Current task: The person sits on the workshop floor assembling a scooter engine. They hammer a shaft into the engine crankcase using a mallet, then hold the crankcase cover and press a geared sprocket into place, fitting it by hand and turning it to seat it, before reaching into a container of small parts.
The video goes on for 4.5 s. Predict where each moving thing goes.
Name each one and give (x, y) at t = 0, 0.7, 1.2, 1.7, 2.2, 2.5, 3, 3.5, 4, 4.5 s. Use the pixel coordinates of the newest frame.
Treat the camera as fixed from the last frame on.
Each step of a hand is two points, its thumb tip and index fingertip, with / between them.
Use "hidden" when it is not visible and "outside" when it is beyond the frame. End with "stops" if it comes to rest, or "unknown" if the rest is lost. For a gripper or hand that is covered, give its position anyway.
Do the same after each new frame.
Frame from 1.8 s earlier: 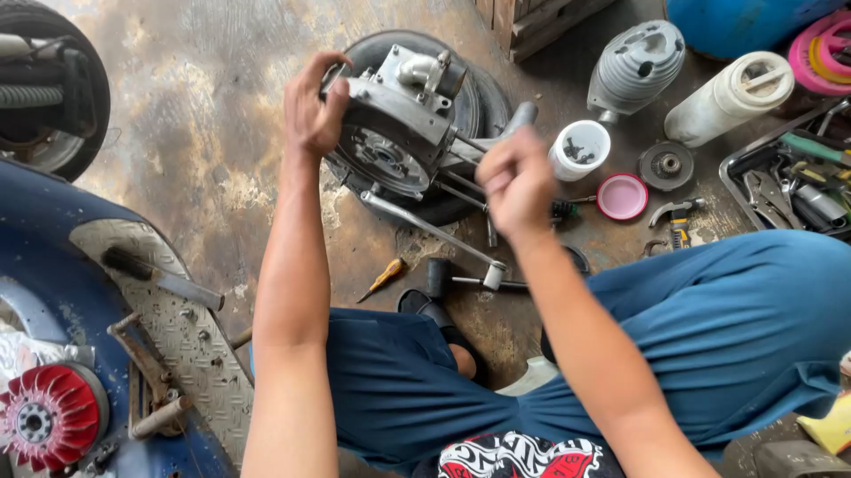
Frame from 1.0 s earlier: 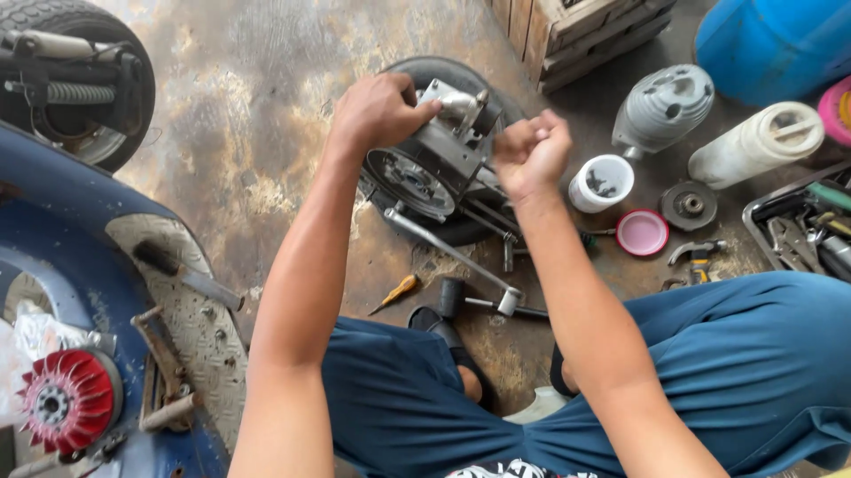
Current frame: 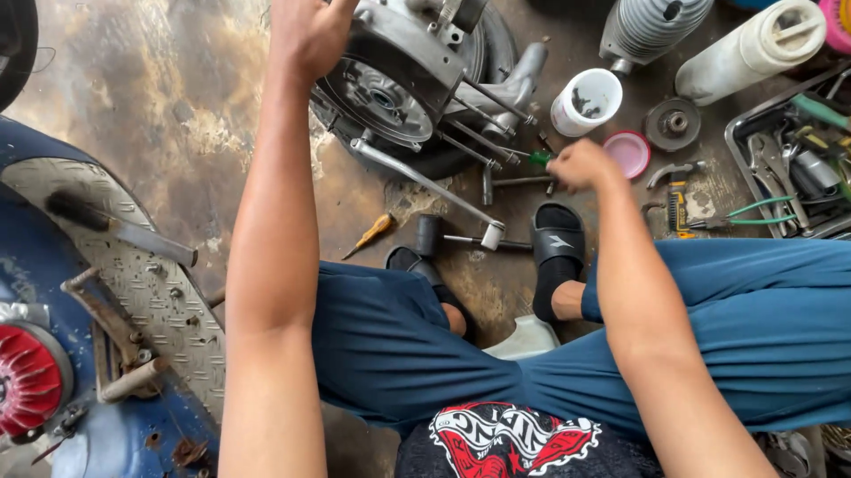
black rubber mallet: (459, 239) (449, 246) (473, 247) (463, 195) (446, 188) (448, 183) (446, 185) (449, 180) (457, 180) (447, 189)
silver crankcase cover with kickstart lever: (388, 77) (378, 74) (375, 66) (379, 63) (380, 67) (390, 63) (386, 65) (388, 66) (384, 73) (380, 73)
silver engine crankcase with intake pipe: (439, 33) (424, 24) (421, 13) (430, 9) (429, 9) (440, 7) (430, 10) (433, 15) (431, 29) (428, 32)
left hand: outside outside (368, 3)/outside (355, 0)/outside (352, 4)/outside (370, 8)/outside (360, 6)/outside (364, 4)/outside (434, 3)/outside outside
right hand: (553, 169)/(558, 180) (463, 254)/(478, 266) (498, 258)/(503, 260) (468, 213)/(463, 215) (441, 198)/(439, 202) (435, 198)/(428, 200) (436, 202)/(433, 204) (439, 199)/(439, 198) (441, 197)/(440, 202) (439, 206)/(442, 205)

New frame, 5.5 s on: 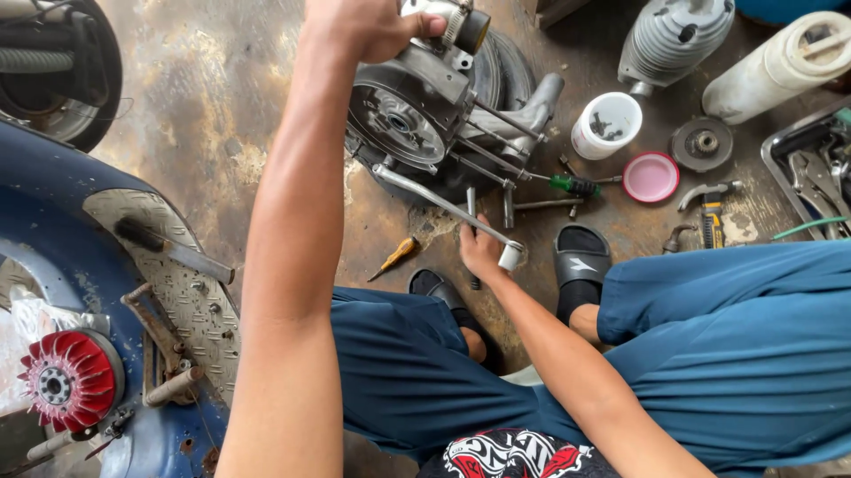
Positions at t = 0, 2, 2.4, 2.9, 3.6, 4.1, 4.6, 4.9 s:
black rubber mallet: (472, 210) (461, 212) (475, 208) (473, 206) (470, 200) (465, 208) (466, 211) (455, 216)
silver crankcase cover with kickstart lever: (406, 106) (410, 94) (411, 99) (406, 98) (411, 95) (402, 95) (406, 84) (406, 89)
silver engine crankcase with intake pipe: (449, 66) (459, 55) (456, 61) (451, 58) (460, 53) (446, 56) (457, 43) (455, 45)
left hand: (438, 18)/(390, 40) outside/(403, 5) (443, 1)/(410, 10) outside/(401, 6) outside/(418, 4) (431, 19)/outside outside/(435, 5) outside/(419, 3)
right hand: (464, 225)/(461, 230) (466, 224)/(464, 223) (467, 224)/(467, 224) (464, 230)/(464, 231) (464, 218)/(469, 212) (459, 228)/(463, 226) (455, 230)/(450, 231) (450, 233)/(443, 237)

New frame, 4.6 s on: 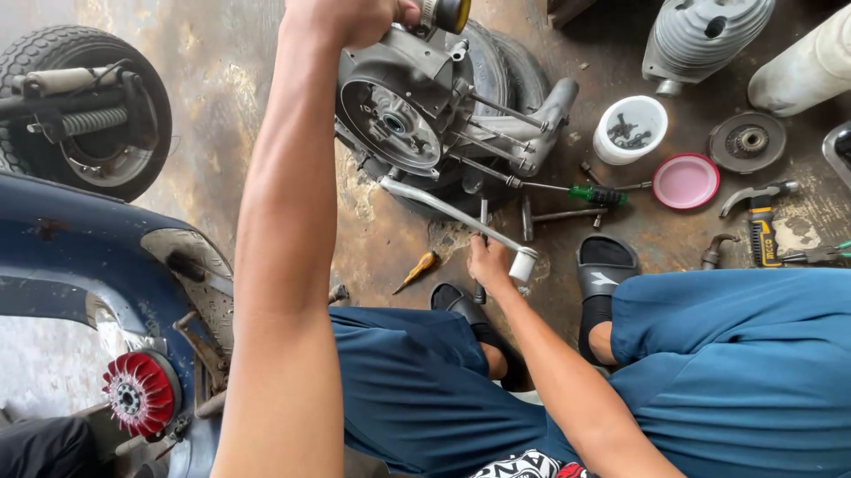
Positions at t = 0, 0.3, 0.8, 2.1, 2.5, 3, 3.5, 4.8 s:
silver crankcase cover with kickstart lever: (398, 106) (397, 112) (403, 113) (398, 118) (405, 127) (399, 119) stops
silver engine crankcase with intake pipe: (444, 58) (442, 61) (449, 66) (443, 70) (448, 80) (444, 71) (449, 70) (442, 72)
left hand: (394, 10)/(417, 25) (405, 10)/(401, 25) (402, 15)/(407, 32) (409, 27)/(377, 23) (414, 30)/(383, 29) (403, 27)/(375, 36) (409, 21)/(390, 36) (407, 30)/(361, 44)

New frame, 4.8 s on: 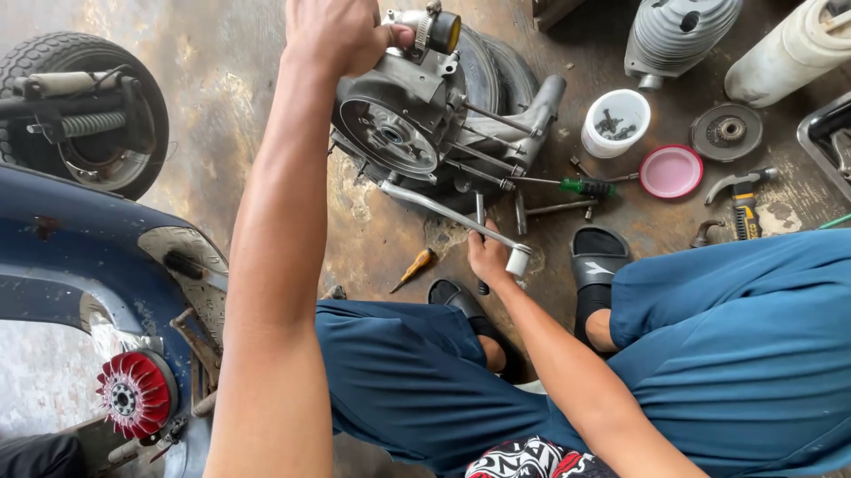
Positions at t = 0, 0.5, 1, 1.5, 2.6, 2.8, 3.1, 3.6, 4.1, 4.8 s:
black rubber mallet: (480, 215) (464, 224) (470, 217) (471, 216) (477, 221) (480, 215) (482, 213) (469, 230) (478, 224) (533, 166)
left hand: (403, 31)/(359, 45) (403, 26)/(380, 46) (404, 23)/(387, 42) (410, 24)/(378, 42) (402, 27)/(370, 44) (407, 26)/(375, 45) (404, 26)/(387, 45) (401, 31)/(381, 49) (409, 35)/(364, 54) (420, 23)/(365, 49)
right hand: (471, 235)/(468, 235) (463, 238)/(460, 240) (468, 234)/(466, 236) (468, 233)/(465, 235) (476, 238)/(475, 242) (474, 233)/(474, 233) (467, 240)/(464, 241) (467, 247)/(464, 247) (476, 245)/(473, 245) (552, 197)/(539, 209)

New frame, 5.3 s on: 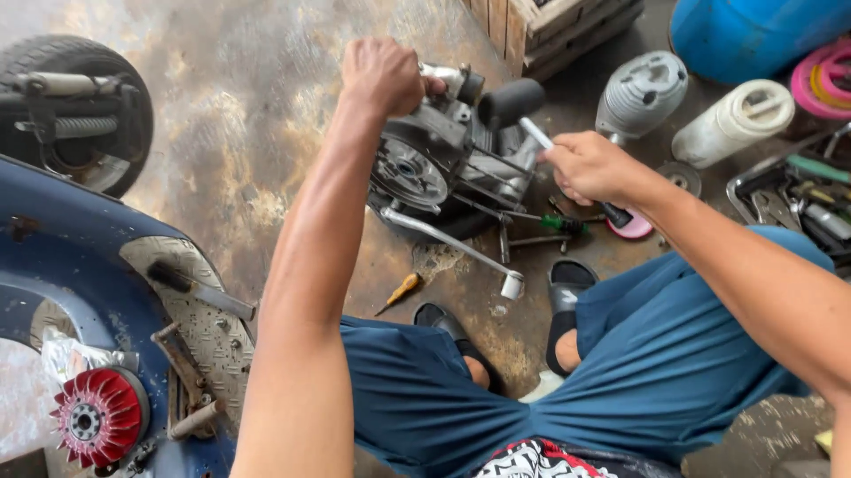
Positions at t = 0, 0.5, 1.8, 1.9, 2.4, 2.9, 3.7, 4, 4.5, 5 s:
black rubber mallet: (537, 135) (542, 171) (479, 250) (472, 243) (479, 247) (468, 271) (457, 301) stops
silver crankcase cover with kickstart lever: (416, 157) (414, 157) (421, 156) (421, 149) (421, 156) (415, 153) (389, 165) (397, 163) (391, 171) (372, 198)
silver engine crankcase with intake pipe: (455, 119) (452, 119) (467, 119) (468, 109) (466, 110) (454, 108) (385, 147) stops
left hand: (443, 75)/(388, 89) (441, 75)/(394, 81) (435, 67)/(440, 82) (431, 69)/(441, 83) (437, 67)/(405, 84) (433, 67)/(399, 86) (285, 93)/(292, 85) (329, 176)/(334, 187) (340, 176)/(336, 190) (319, 189)/(324, 201)
right hand: (545, 160)/(539, 177) (560, 198)/(547, 215) (464, 258)/(464, 266) (463, 259)/(462, 262) (467, 258)/(467, 259) (475, 293)/(490, 276) (408, 170)/(445, 134) (408, 178)/(444, 135) (408, 188)/(435, 153) (377, 220)/(415, 186)

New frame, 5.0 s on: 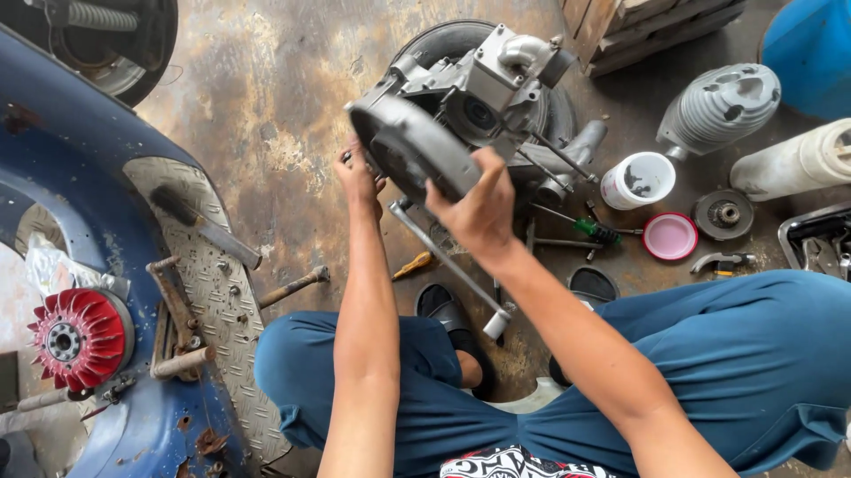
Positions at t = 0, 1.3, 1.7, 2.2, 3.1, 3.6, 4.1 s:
silver crankcase cover with kickstart lever: (415, 157) (352, 243) (353, 239) (336, 222) (333, 216) (335, 231) (311, 294)
small geared sprocket with coil spring: hidden (420, 229) (414, 227) (407, 217) (421, 208) (423, 213) (403, 244)
left hand: (355, 134)/(351, 148) (305, 210)/(322, 201) (264, 197)/(291, 184) (241, 226)/(257, 193) (255, 215)/(262, 211) (270, 241)/(213, 232) (175, 324)/(209, 316)
right hand: (425, 179)/(485, 153) (350, 285)/(316, 273) (363, 286)/(341, 274) (333, 260)/(314, 241) (430, 213)/(437, 198) (412, 224)/(433, 202) (396, 260)/(417, 232)

